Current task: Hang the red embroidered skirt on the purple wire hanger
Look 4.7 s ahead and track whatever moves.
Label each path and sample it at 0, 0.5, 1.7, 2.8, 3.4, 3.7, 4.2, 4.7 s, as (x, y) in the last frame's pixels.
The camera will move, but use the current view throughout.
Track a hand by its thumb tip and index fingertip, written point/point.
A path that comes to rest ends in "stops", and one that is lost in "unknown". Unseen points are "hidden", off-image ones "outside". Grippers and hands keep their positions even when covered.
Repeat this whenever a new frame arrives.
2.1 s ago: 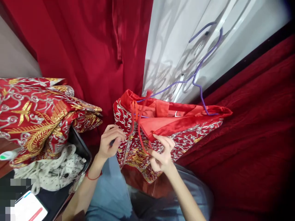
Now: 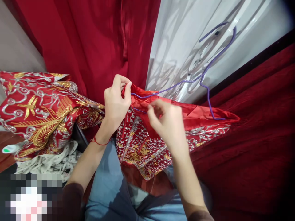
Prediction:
red embroidered skirt: (164, 132) (166, 132) (164, 132) (165, 129) (167, 126) (167, 127) (170, 131) (169, 130)
left hand: (132, 83)/(131, 84) (132, 83)/(131, 83) (127, 106)/(124, 109) (131, 110)/(127, 112) (130, 109)/(128, 111) (129, 113)/(126, 116) (125, 134)/(124, 135) (129, 138)/(125, 134)
right hand: (151, 103)/(148, 104) (135, 127)/(132, 120) (133, 105)/(133, 107) (155, 110)/(150, 110) (148, 119)/(141, 114) (133, 133)/(133, 132) (134, 115)/(133, 119) (133, 122)/(130, 124)

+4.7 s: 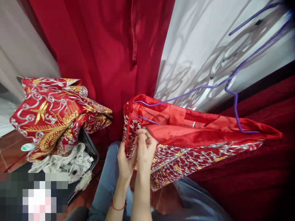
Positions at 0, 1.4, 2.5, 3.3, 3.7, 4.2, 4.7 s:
red embroidered skirt: (182, 142) (176, 141) (181, 145) (179, 146) (178, 145) (175, 144) (175, 143)
left hand: (136, 146)/(131, 141) (145, 138)/(142, 131) (133, 114)/(131, 116) (144, 125)/(142, 124) (148, 132)/(145, 127) (149, 135)/(149, 134) (152, 131)/(149, 132)
right hand: (140, 130)/(137, 132) (168, 135)/(160, 134) (146, 118)/(145, 116) (147, 123)/(149, 127) (151, 134)/(150, 135) (155, 126)/(151, 127) (157, 122)/(153, 122)

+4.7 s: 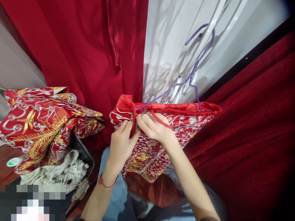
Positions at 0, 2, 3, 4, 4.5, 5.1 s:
red embroidered skirt: (158, 135) (167, 142) (164, 141) (165, 140) (160, 138) (159, 138)
left hand: (138, 127)/(136, 129) (148, 124)/(130, 94) (126, 111)/(123, 98) (132, 120)/(132, 117) (131, 119)/(131, 117) (134, 119)/(133, 122)
right hand: (140, 118)/(138, 119) (172, 110)/(175, 115) (136, 117)/(134, 115) (133, 118)/(131, 117) (131, 122)/(130, 120) (138, 111)/(133, 109)

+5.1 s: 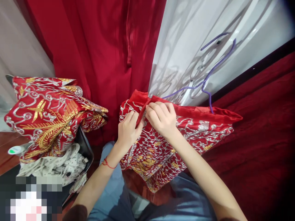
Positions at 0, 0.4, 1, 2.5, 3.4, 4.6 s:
left hand: (142, 118)/(140, 120) (143, 140)/(146, 141) (147, 164)/(149, 157) (143, 172)/(146, 152) (149, 150)/(148, 152) (137, 142)/(137, 138)
right hand: (149, 111)/(143, 108) (143, 126)/(141, 124) (158, 153)/(153, 149) (138, 164)/(144, 170) (154, 144)/(149, 148) (145, 153)/(138, 149)

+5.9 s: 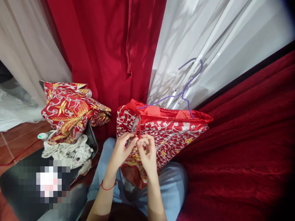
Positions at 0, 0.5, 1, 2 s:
left hand: (137, 139)/(136, 137) (136, 140)/(136, 142) (122, 131)/(122, 133) (142, 106)/(141, 107)
right hand: (139, 141)/(142, 137) (140, 142)/(141, 138) (149, 138)/(147, 140) (146, 106)/(145, 104)

